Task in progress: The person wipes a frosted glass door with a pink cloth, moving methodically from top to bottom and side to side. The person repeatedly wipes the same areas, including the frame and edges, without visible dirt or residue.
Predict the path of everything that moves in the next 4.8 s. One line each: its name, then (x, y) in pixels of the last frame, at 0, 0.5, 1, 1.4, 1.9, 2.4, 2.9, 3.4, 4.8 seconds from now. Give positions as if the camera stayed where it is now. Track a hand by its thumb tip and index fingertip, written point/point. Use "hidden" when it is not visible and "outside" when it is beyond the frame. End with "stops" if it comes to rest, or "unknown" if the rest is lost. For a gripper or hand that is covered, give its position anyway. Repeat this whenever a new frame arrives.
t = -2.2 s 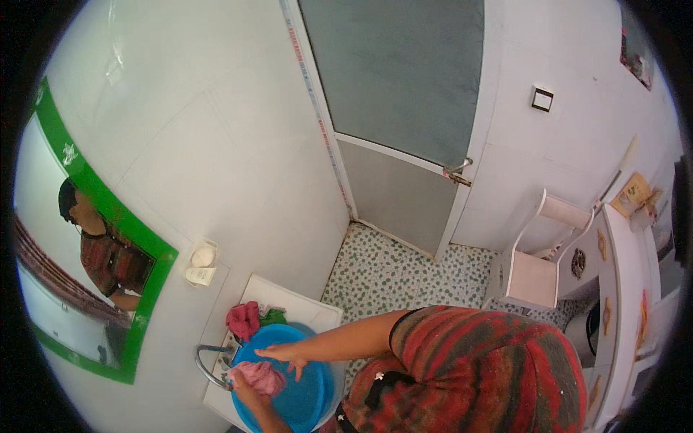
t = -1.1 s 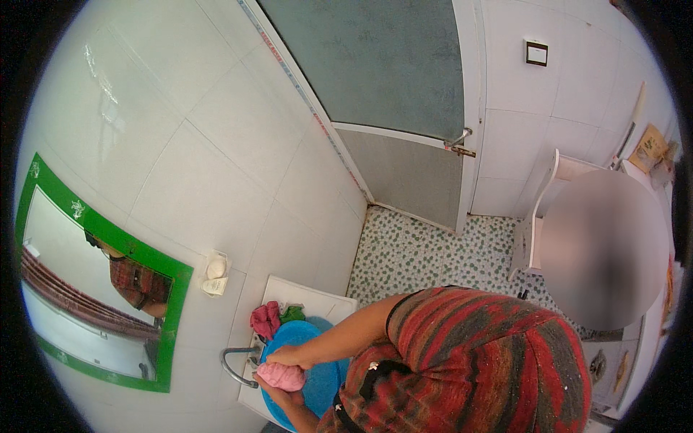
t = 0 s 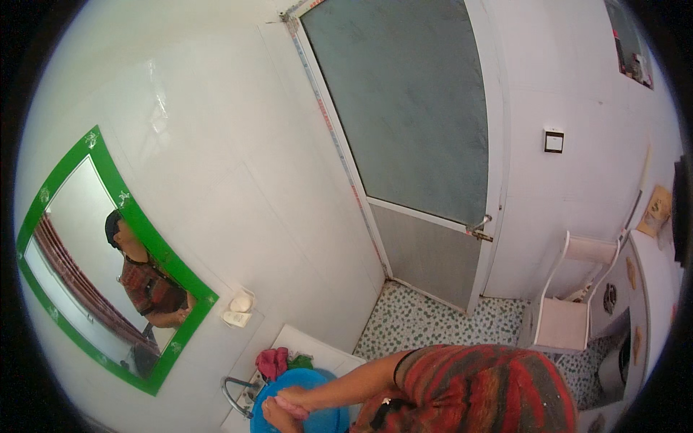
light pink cloth: (290, 407) (284, 400) (270, 394) (266, 397) (275, 390) (319, 340) (445, 301) (424, 316) (429, 231)
left hand: (272, 400)/(278, 399) (268, 395)/(263, 393) (259, 395)/(264, 395) (267, 392)/(256, 387) (273, 387)/(278, 379) (256, 386)/(260, 383) (302, 401)/(305, 398) (413, 330)/(410, 337) (412, 217)/(424, 210)
right hand: (278, 395)/(283, 404) (271, 392)/(276, 399) (263, 394)/(270, 396) (258, 388)/(265, 401) (269, 383)/(273, 391) (323, 354)/(326, 355) (450, 285)/(438, 292) (440, 306)/(430, 303) (516, 120)/(520, 105)

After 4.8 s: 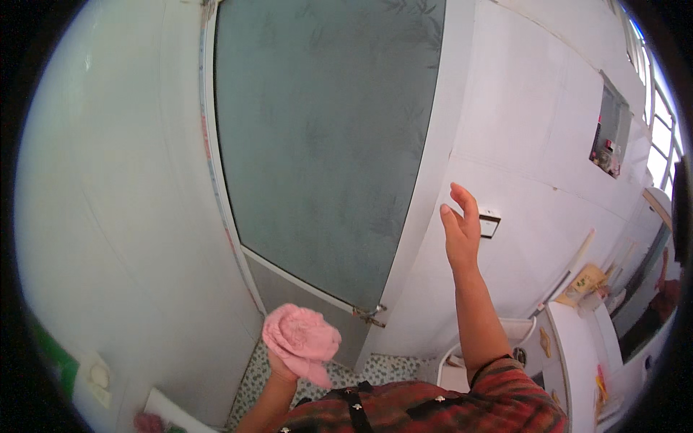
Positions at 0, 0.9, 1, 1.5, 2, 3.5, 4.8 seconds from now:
light pink cloth: (301, 341) (401, 125) (417, 82) outside (292, 10) (388, 205) (338, 52)
frosted glass door with white frame: (319, 200) (319, 200) (319, 200) (319, 200) (319, 200) (319, 200) (299, 125)
left hand: (278, 323)/(295, 312) (418, 135)/(422, 118) (435, 86)/(442, 74) outside outside (406, 207)/(411, 198) (356, 53)/(361, 42)
right hand: (443, 208)/(454, 186) (433, 170)/(435, 158) (436, 171)/(434, 160) (437, 166)/(436, 159) (437, 167)/(435, 161) (445, 165)/(443, 161) (449, 167)/(445, 164)

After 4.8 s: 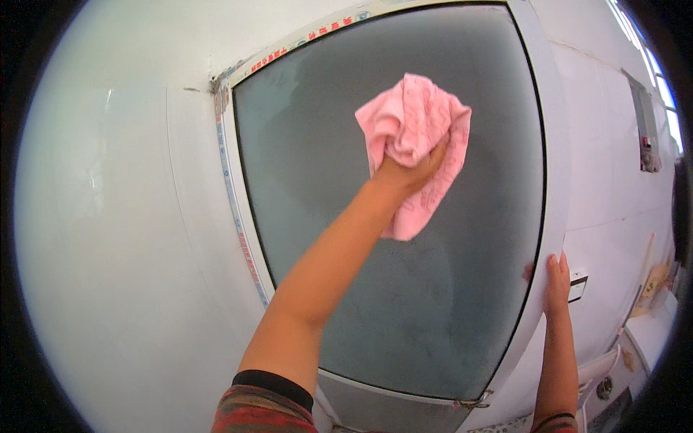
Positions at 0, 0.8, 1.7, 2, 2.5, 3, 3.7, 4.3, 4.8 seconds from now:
light pink cloth: (416, 141) (297, 91) (258, 175) (273, 255) (287, 192) (498, 304) (384, 273) (280, 251) (339, 276)
frosted glass door with white frame: (390, 249) (386, 232) (350, 237) (340, 228) (352, 236) (353, 260) (342, 274) (367, 272) (374, 266)
left hand: (441, 140)/(439, 123) (316, 75)/(309, 61) (273, 166)/(264, 149) (282, 241)/(276, 232) (310, 189)/(309, 181) (510, 290)/(519, 276) (402, 277)/(406, 258) (281, 231)/(279, 228) (359, 262)/(357, 259)
right hand: (554, 253)/(545, 249) (564, 256)/(556, 253) (577, 254)/(566, 258) (566, 248)/(553, 255) (562, 244)/(550, 247) (565, 244)/(561, 240) (583, 242)/(568, 247) (586, 242)/(570, 245) (574, 241)/(558, 246)

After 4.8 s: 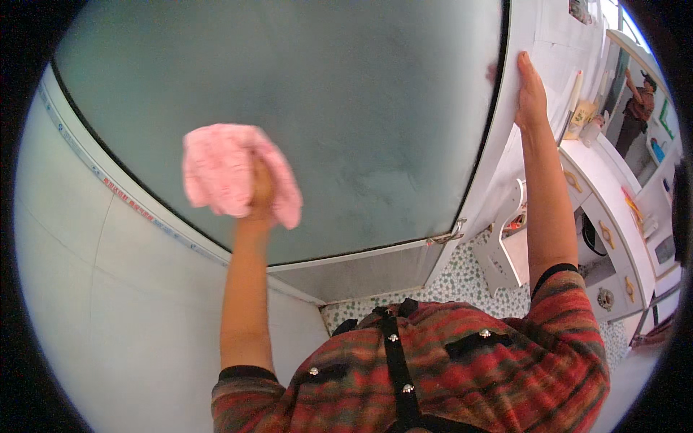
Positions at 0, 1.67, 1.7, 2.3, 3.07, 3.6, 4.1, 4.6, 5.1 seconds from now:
light pink cloth: (233, 171) (221, 226) (223, 225) (254, 244) (336, 236) (270, 253) (236, 218) (321, 250) (378, 235)
frosted glass door with white frame: (303, 119) (324, 122) (325, 122) (328, 133) (335, 148) (334, 151) (336, 146) (330, 152) (337, 152)
left hand: (247, 139)/(243, 138) (236, 210)/(219, 203) (237, 210)/(220, 204) (258, 226)/(245, 228) (350, 230)/(347, 223) (269, 238)/(266, 239) (221, 226)/(229, 224) (302, 232)/(306, 232) (351, 208)/(360, 208)
right hand: (523, 54)/(498, 58) (544, 58)/(524, 52) (544, 58)/(524, 52) (529, 55)/(513, 49) (538, 54)/(521, 50) (541, 55)/(524, 50) (540, 58)/(525, 54) (537, 56)/(516, 50) (531, 52)/(501, 52)

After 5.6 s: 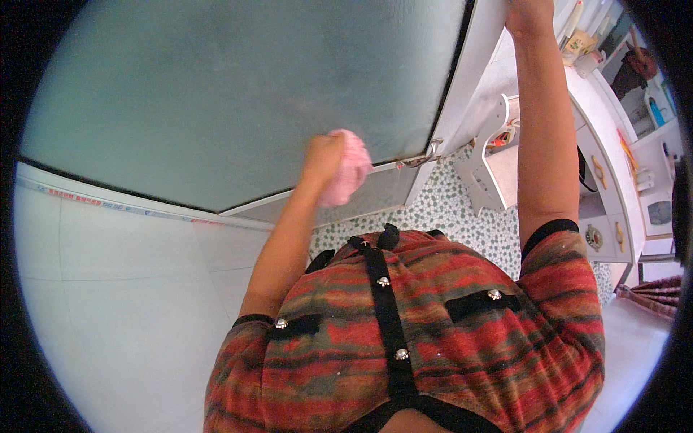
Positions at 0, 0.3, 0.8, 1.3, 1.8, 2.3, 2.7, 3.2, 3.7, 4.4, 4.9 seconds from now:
light pink cloth: (348, 167) (392, 173) (392, 151) (409, 166) (224, 127) (431, 170) (425, 110) (467, 164) (472, 160) (524, 212) (546, 187)
frosted glass door with white frame: (254, 76) (254, 79) (276, 57) (292, 34) (263, 33) (287, 19) (346, 0) outside outside outside outside
left hand: (341, 138)/(343, 149) (378, 149)/(374, 159) (375, 120)/(370, 140) (390, 141)/(395, 153) (172, 108)/(192, 99) (421, 149)/(412, 151) (351, 74)/(360, 96) (448, 144)/(439, 155) (454, 140)/(452, 148) (499, 229)/(509, 235) (545, 180)/(540, 188)
right hand: outside outside outside outside outside outside outside outside outside (575, 115)/(574, 57) (553, 186)/(512, 197)

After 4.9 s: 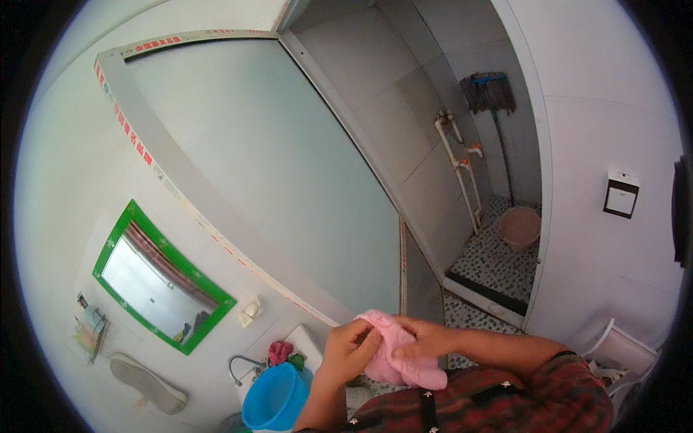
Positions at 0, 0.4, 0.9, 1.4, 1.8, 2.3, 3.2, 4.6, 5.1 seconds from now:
light pink cloth: (394, 352) (441, 272) (429, 228) (183, 169) (174, 172) (202, 119) (286, 74) (196, 158) (281, 97)
frosted glass door with white frame: (284, 200) (284, 200) (266, 227) (239, 217) (246, 210) (253, 179) (251, 178) (259, 184) (260, 183)
left hand: (379, 331)/(378, 334) (213, 281)/(206, 268) (214, 250)/(220, 250) (207, 255)/(214, 255) (206, 255)/(215, 257) (199, 264)/(209, 268) (197, 270)/(210, 272) (197, 267)/(207, 268) (193, 268)/(201, 269)
right hand: (394, 355)/(376, 326) (473, 245)/(445, 241) (441, 190)/(422, 191) (172, 169)/(176, 139) (160, 162)/(153, 149) (192, 99)/(186, 89) (276, 56)/(276, 48) (177, 153)/(168, 150) (278, 76)/(272, 67)

